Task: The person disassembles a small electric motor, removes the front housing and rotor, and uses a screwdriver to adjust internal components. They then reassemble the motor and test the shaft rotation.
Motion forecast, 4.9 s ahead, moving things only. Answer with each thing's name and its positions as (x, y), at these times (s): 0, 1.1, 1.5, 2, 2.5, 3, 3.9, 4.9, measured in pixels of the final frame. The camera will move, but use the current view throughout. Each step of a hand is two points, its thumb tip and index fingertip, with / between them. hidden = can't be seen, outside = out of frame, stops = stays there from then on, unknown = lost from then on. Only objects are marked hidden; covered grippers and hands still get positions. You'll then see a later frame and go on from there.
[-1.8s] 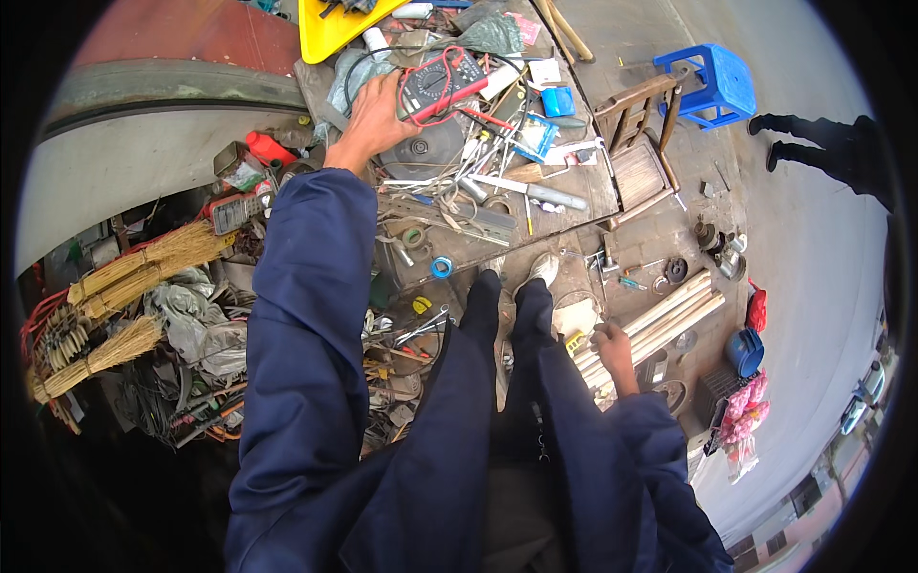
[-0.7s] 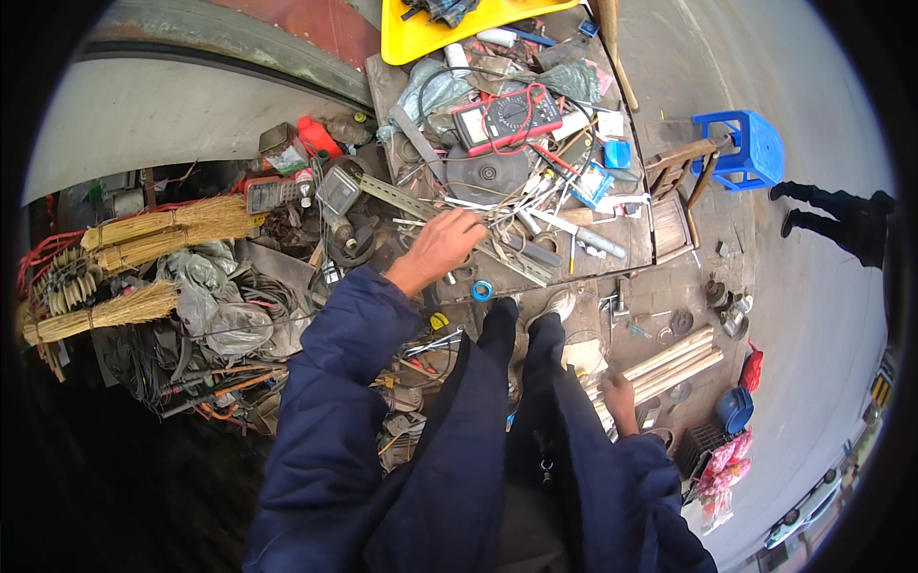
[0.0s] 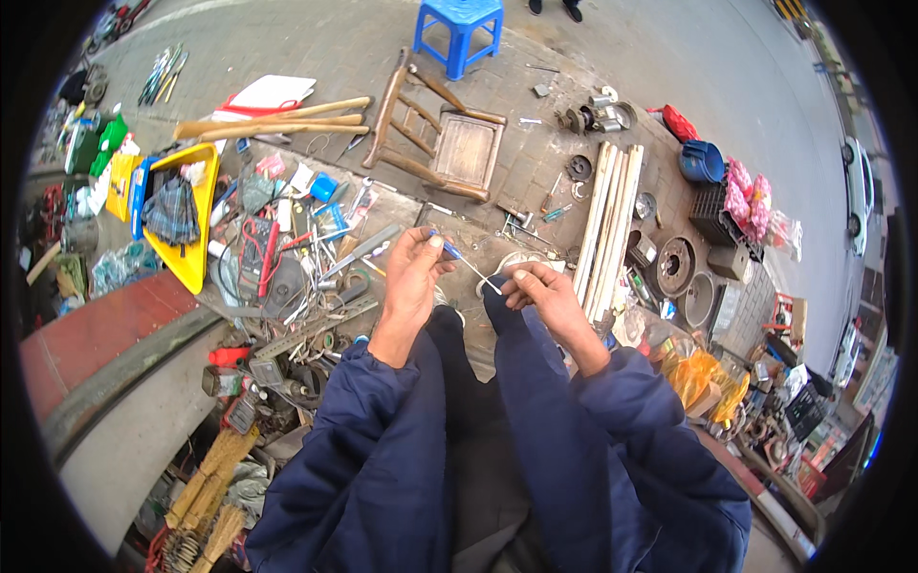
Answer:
small blue-handled screwdriver: (462, 259) (636, 132) (620, 97) (602, 85) (580, 98) (579, 100) (582, 95) (573, 108)
left hand: (433, 239)/(433, 233) (642, 126)/(637, 129) (626, 96)/(622, 97) (605, 84)/(602, 85) (583, 95)/(580, 93) (581, 99)/(580, 98) (584, 92)/(583, 91) (577, 104)/(576, 103)
right hand: (516, 277)/(503, 277) (634, 145)/(628, 150) (618, 106)/(613, 110) (613, 130)/(608, 131) (577, 144)/(573, 145) (589, 130)/(587, 131) (599, 102)/(600, 100) (582, 132)/(580, 134)

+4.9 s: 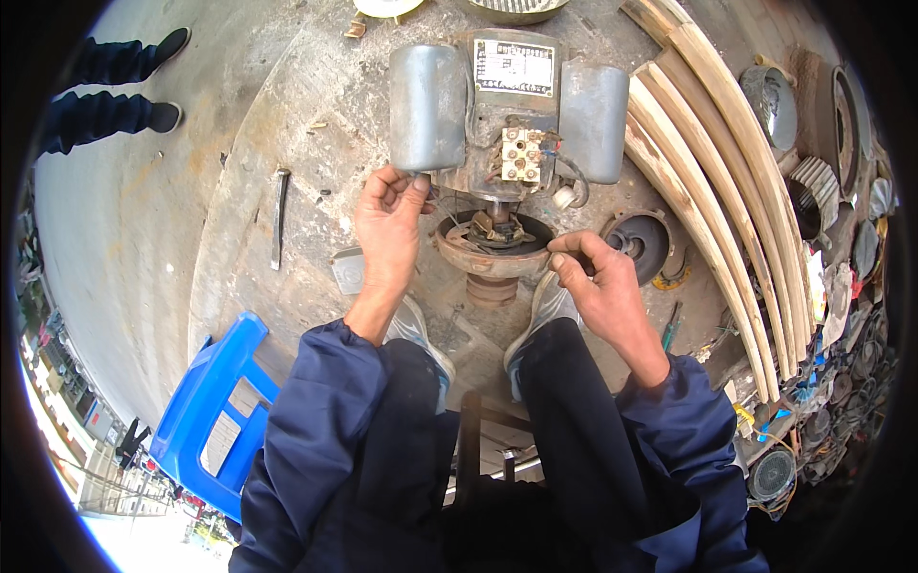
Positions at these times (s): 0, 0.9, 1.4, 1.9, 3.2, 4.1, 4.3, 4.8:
small blue-handled screwdriver: (438, 206) (441, 203) (438, 199) (437, 198) (435, 207) (442, 187) stops
left hand: (421, 178)/(415, 172) (424, 178)/(416, 171) (428, 187)/(419, 182) (428, 187)/(416, 184) (438, 189)/(420, 175) (460, 219)/(477, 221) stops
right hand: (559, 259)/(558, 249) (557, 256)/(557, 246) (557, 256)/(558, 247) (556, 252)/(556, 243) (405, 183)/(397, 171) (419, 164)/(417, 158) (424, 167)/(421, 162) (423, 149)/(428, 151)

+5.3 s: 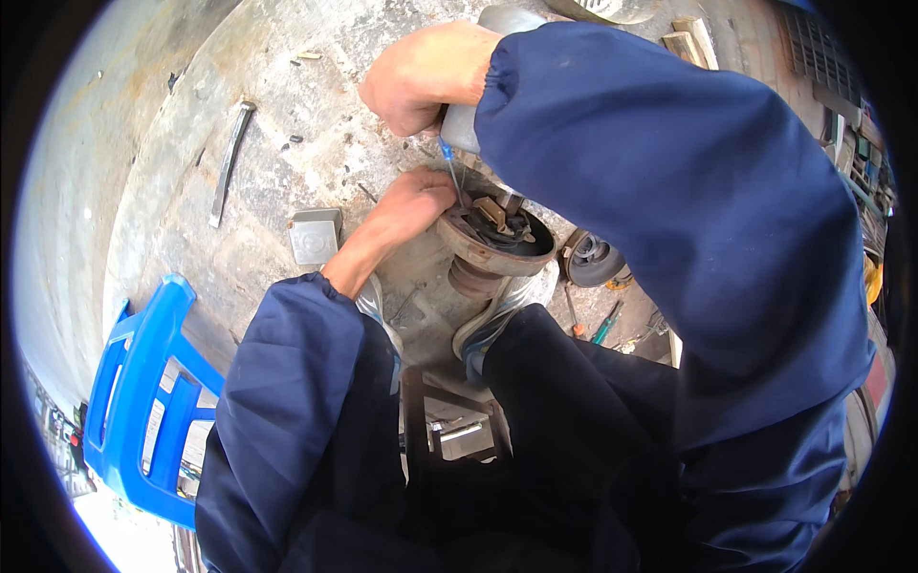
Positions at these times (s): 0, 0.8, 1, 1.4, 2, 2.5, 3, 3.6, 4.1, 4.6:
small blue-handled screwdriver: (448, 155) (446, 154) (447, 155) (449, 156) (449, 155) (450, 155) (447, 156) (739, 96) (598, 29) (632, 125)
grey electric motor body with two capacitors: (509, 21) (509, 21) (509, 21) (509, 21) (509, 21) (509, 21) (509, 21) (509, 21) (571, 112) (584, 172)
motor front housing with rotor and pulley: (495, 238) (492, 238) (492, 237) (494, 239) (493, 240) (494, 240) (490, 240) (500, 232) (481, 227) (436, 220)
left hand: (448, 196)/(459, 203) (448, 195)/(462, 204) (448, 195)/(462, 204) (448, 196)/(462, 202) (447, 197)/(465, 204) (449, 197)/(464, 203) (446, 195)/(462, 202) (447, 191)/(466, 197) (431, 235)/(461, 245) (368, 205)/(399, 209)
right hand: (431, 121)/(415, 122) (436, 121)/(420, 115) (435, 123)/(418, 117) (435, 123)/(417, 118) (428, 126)/(416, 120) (432, 116)/(423, 119) (426, 117)/(422, 118) (758, 117)/(727, 113) (613, 36)/(589, 40) (643, 154)/(624, 138)

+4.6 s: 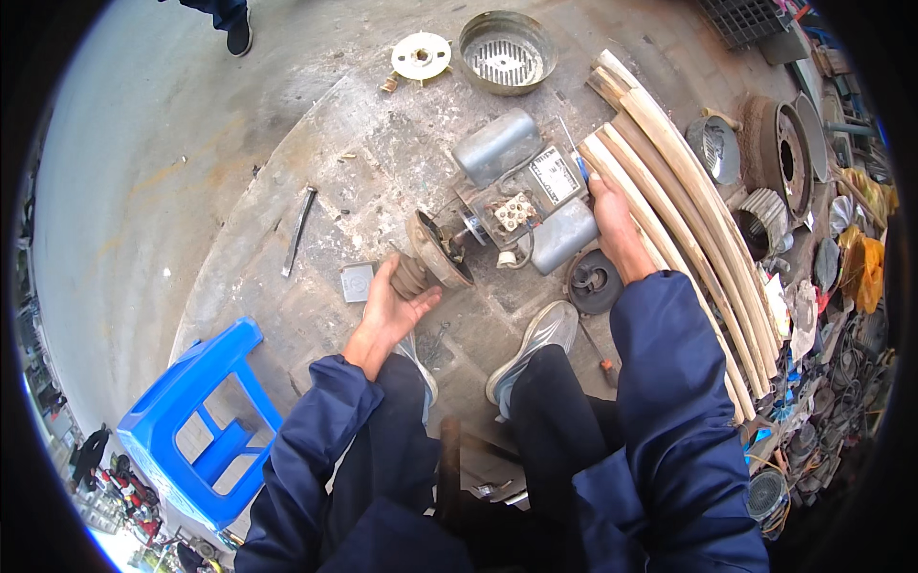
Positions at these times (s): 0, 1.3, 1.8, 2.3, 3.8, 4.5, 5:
small blue-handled screwdriver: (578, 158) (527, 203) (502, 200) stops
grey electric motor body with two capacitors: (528, 193) (523, 270) stops
motor front housing with rotor and pulley: (436, 252) (429, 202) stops
left hand: (394, 256)/(421, 264) (466, 159)/(450, 169) (461, 160)/(446, 171) (460, 159)/(443, 172) (458, 159)/(448, 172) stops
right hand: (592, 175)/(579, 172) (554, 206)/(555, 206) (528, 206)/(531, 202) (522, 204)/(524, 200) (516, 205)/(519, 204) stops

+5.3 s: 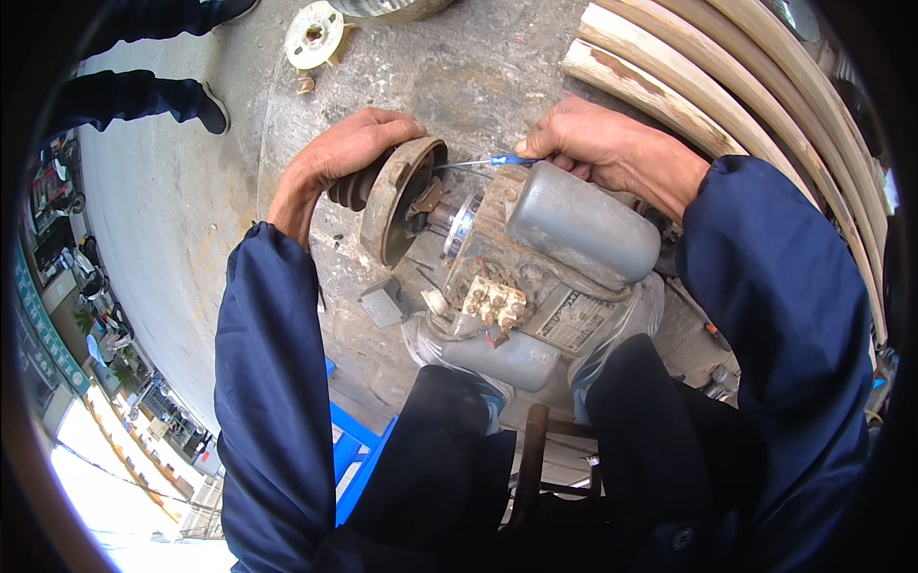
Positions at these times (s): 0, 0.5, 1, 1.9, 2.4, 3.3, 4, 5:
small blue-handled screwdriver: (489, 162) (487, 161) (494, 160) (528, 155) (547, 153) (596, 128) (495, 148) (463, 171)
grey electric motor body with two capacitors: (541, 275) (541, 275) (541, 275) (541, 275) (541, 275) (549, 262) (536, 255) (536, 255)
motor front housing with rotor and pulley: (402, 199) (404, 198) (405, 197) (411, 201) (412, 209) (408, 225) (402, 229) (409, 243)
left hand: (418, 129)/(425, 143) (416, 128)/(422, 144) (416, 127)/(422, 145) (432, 143)/(416, 147) (436, 148)/(419, 151) (353, 185)/(375, 183) (334, 178)/(372, 184) (350, 215)/(389, 204)
right hand: (513, 147)/(527, 159) (513, 160)/(530, 150) (514, 155)/(533, 157) (569, 149)/(569, 153) (581, 144)/(577, 168) (618, 153)/(609, 175) (525, 129)/(539, 136) (487, 158)/(503, 154)

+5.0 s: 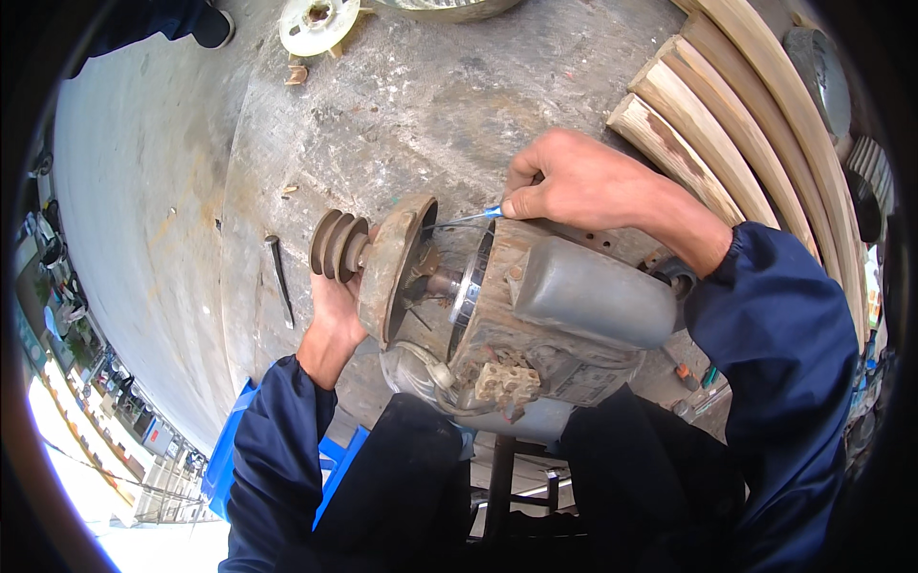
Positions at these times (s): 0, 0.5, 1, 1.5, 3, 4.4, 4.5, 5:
left hand: (331, 232)/(376, 223) (325, 235)/(373, 224) (321, 234)/(373, 223) (320, 234)/(378, 222) (324, 236)/(380, 223) (336, 230)/(400, 218) stops
right hand: (511, 208)/(524, 201) (503, 209)/(520, 202) (505, 210)/(513, 200) (505, 210)/(507, 201) (499, 204)/(517, 210) (487, 207)/(516, 217) (491, 211)/(512, 215) (493, 207)/(506, 213)

